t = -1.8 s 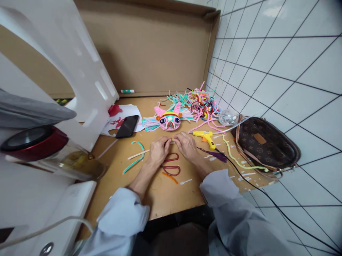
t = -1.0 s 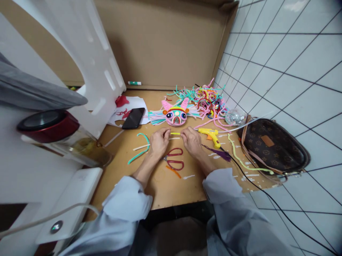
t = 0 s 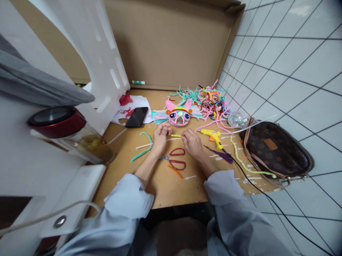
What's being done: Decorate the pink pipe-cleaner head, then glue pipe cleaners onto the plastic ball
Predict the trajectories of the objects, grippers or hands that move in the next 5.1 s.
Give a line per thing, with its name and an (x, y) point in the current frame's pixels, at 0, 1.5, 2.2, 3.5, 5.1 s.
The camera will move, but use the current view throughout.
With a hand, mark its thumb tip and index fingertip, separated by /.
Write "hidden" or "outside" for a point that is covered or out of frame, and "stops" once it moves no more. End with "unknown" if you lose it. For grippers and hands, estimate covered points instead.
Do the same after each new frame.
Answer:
short yellow pipe cleaner: (176, 136) (178, 129) (175, 132) (176, 130) (169, 137)
pink pipe-cleaner head: (179, 117) (179, 117) (179, 117) (179, 116) (176, 126)
left hand: (167, 125)/(169, 127) (167, 125)/(170, 130) (169, 125)/(170, 134) (177, 123)/(172, 120) (169, 130)/(167, 127)
right hand: (183, 136)/(180, 138) (187, 131)/(186, 134) (181, 133)/(180, 137) unknown

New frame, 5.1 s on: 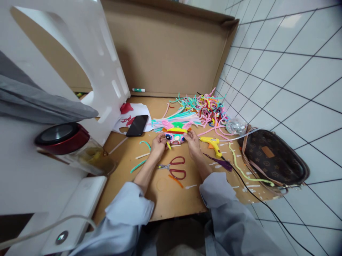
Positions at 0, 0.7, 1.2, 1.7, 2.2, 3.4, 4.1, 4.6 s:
pink pipe-cleaner head: (175, 135) (175, 127) stops
purple tassel: (226, 164) (226, 164) (226, 164) (226, 164) hidden (180, 153) (170, 150) (175, 160)
purple tassel: (227, 167) (227, 167) (227, 167) (227, 167) hidden (182, 156) (194, 176) (194, 176)
left hand: (168, 139)/(167, 136) (171, 132)/(168, 130) unknown
right hand: (183, 133)/(185, 131) (183, 125)/(184, 124) (183, 127)/(184, 124) (186, 154)/(182, 149) (216, 161)/(213, 161) (177, 145)/(179, 143) (183, 155)/(182, 152) (187, 140)/(188, 142)

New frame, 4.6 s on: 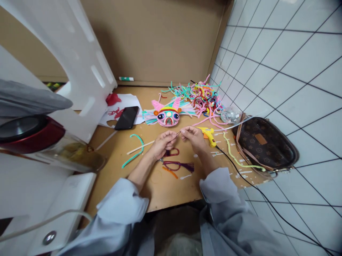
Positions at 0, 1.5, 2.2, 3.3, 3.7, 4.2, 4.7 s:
purple tassel: (168, 152) hidden (161, 157) (166, 151) (165, 145) (164, 152) (164, 153)
yellow hot glue gun: (208, 134) (208, 134) (208, 134) (197, 123) (196, 123) stops
left hand: (179, 136)/(176, 136) (179, 134)/(176, 135) (175, 133)/(173, 136) (175, 130)/(170, 135) (173, 129)/(169, 133) (175, 130)/(172, 134) (174, 130)/(173, 134)
right hand: (180, 131)/(181, 133) (176, 133)/(178, 133) (203, 123)/(200, 123) (197, 128)/(202, 126) (195, 129)/(201, 127) stops

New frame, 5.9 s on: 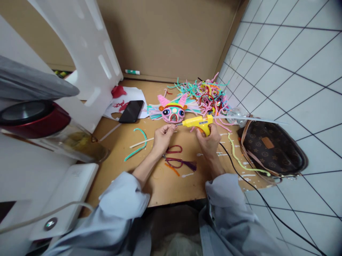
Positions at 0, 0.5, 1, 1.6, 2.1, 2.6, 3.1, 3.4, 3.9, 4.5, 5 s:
yellow hot glue gun: (199, 122) (199, 123) (199, 122) (198, 122) (198, 123) (198, 123) (199, 123) (199, 123) (199, 122) (200, 122) (211, 121)
left hand: (176, 126)/(177, 128) (178, 126)/(177, 128) (177, 126)/(176, 128) (176, 126)/(176, 128) (176, 125)/(176, 128) (176, 126)/(176, 127) (176, 126)/(176, 128) (176, 125)/(176, 128) (176, 125)/(176, 128) (176, 126)/(176, 128) (170, 122)/(171, 126)
right hand: (198, 129)/(204, 127) (198, 129)/(203, 127) (198, 129)/(204, 127) (198, 129)/(203, 127) (199, 129)/(203, 127) (198, 129)/(203, 127) (199, 129)/(204, 127) (199, 129)/(204, 127) (200, 129)/(204, 128) (200, 129)/(204, 127) (207, 127)/(212, 126)

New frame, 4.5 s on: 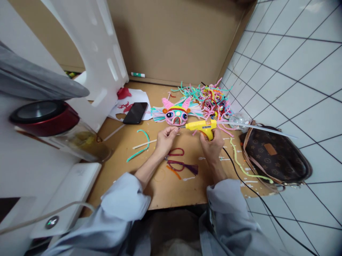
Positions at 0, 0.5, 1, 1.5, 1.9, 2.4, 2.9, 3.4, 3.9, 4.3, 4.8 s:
yellow hot glue gun: (203, 126) (213, 125) (205, 135) (205, 136) stops
left hand: (179, 129)/(179, 131) (173, 124)/(173, 128) (166, 120)/(165, 124) (173, 124)/(170, 122) (169, 125)/(168, 124) (171, 129)/(171, 127) (178, 128)/(175, 128) (182, 129)/(177, 128) (180, 129)/(177, 127) (181, 128)/(178, 128) (179, 127)/(175, 130)
right hand: (203, 133)/(207, 131) (209, 131)/(215, 130) (204, 139)/(209, 138) (203, 135)/(203, 134) (171, 130)/(173, 125) (171, 131)/(173, 128) (175, 128)/(178, 128) stops

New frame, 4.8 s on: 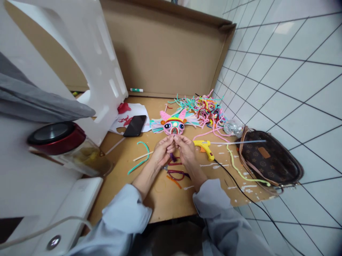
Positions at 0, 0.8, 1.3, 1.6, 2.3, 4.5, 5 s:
purple tassel: (173, 156) (161, 140) (164, 141) stops
left hand: (176, 137)/(173, 140) (155, 120)/(156, 125) (159, 121)/(158, 126) (161, 123)/(160, 127) (165, 124)/(163, 127) (166, 128)/(166, 127) (167, 129)/(167, 127)
right hand: (174, 137)/(174, 138) (177, 122)/(188, 117) (175, 125)/(188, 120) stops

